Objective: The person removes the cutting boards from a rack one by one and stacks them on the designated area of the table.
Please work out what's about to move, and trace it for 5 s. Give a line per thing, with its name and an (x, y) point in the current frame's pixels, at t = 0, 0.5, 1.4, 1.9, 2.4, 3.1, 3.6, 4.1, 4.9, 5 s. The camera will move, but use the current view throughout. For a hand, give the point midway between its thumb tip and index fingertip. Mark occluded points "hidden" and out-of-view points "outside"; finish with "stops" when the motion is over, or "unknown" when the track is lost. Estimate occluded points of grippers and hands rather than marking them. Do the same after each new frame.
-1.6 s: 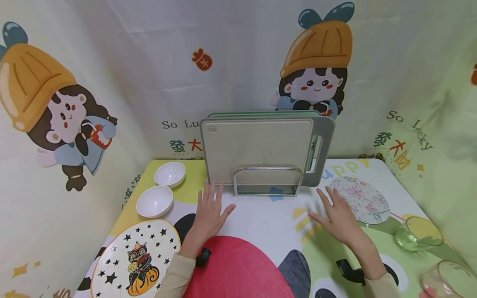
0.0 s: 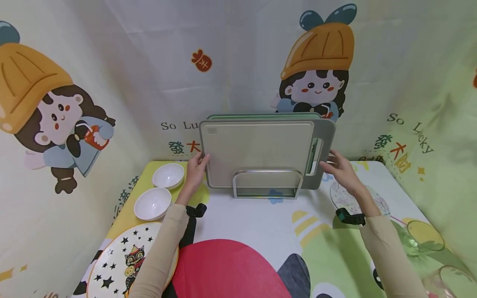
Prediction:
gray cutting board with handle: (265, 154) (265, 154) (266, 155) (265, 148) (266, 135) (269, 138) (271, 173) (272, 204) (271, 235) (271, 237)
left hand: (206, 152) (206, 152) (206, 153) (203, 147) (198, 134) (194, 137) (202, 169) (206, 197) (210, 226) (211, 228)
right hand: (327, 154) (321, 155) (322, 156) (325, 150) (332, 138) (340, 141) (341, 170) (338, 198) (332, 230) (332, 232)

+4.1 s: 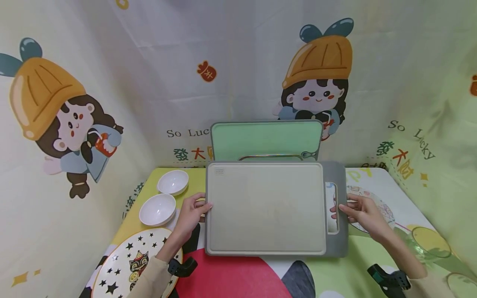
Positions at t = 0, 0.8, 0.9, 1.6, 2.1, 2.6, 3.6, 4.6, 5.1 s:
gray cutting board with handle: (275, 209) (274, 240) (275, 242) (277, 249) stops
left hand: (210, 201) (214, 230) (214, 232) (213, 238) (213, 240) (212, 233) (212, 184) (214, 158) (216, 156)
right hand: (340, 202) (335, 235) (335, 237) (338, 243) (337, 245) (341, 243) (331, 195) (323, 163) (315, 156)

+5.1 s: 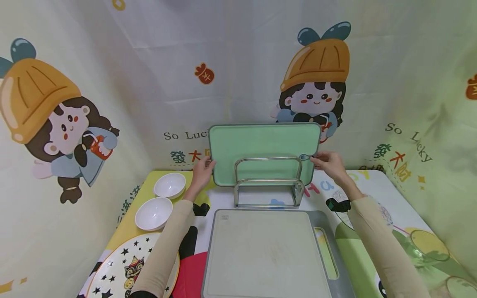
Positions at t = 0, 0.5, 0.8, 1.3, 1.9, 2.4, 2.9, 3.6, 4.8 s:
green cutting board: (264, 155) (264, 155) (264, 155) (264, 155) (264, 149) (266, 138) (268, 122) (266, 125) (268, 219)
left hand: (214, 159) (215, 159) (214, 159) (214, 159) (213, 152) (211, 143) (207, 131) (199, 131) (207, 216)
right hand: (313, 158) (312, 154) (312, 153) (312, 153) (315, 147) (320, 135) (326, 123) (331, 127) (326, 216)

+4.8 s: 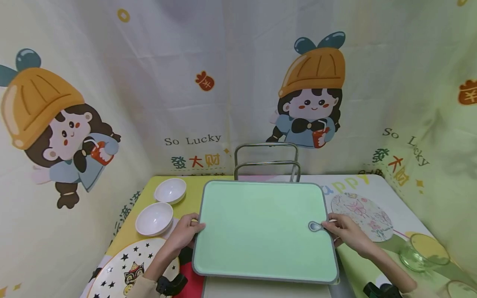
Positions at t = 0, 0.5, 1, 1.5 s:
green cutting board: (265, 229) (264, 244) (264, 256) (265, 258)
left hand: (203, 225) (204, 242) (205, 255) (206, 258)
right hand: (325, 228) (321, 244) (319, 254) (321, 257)

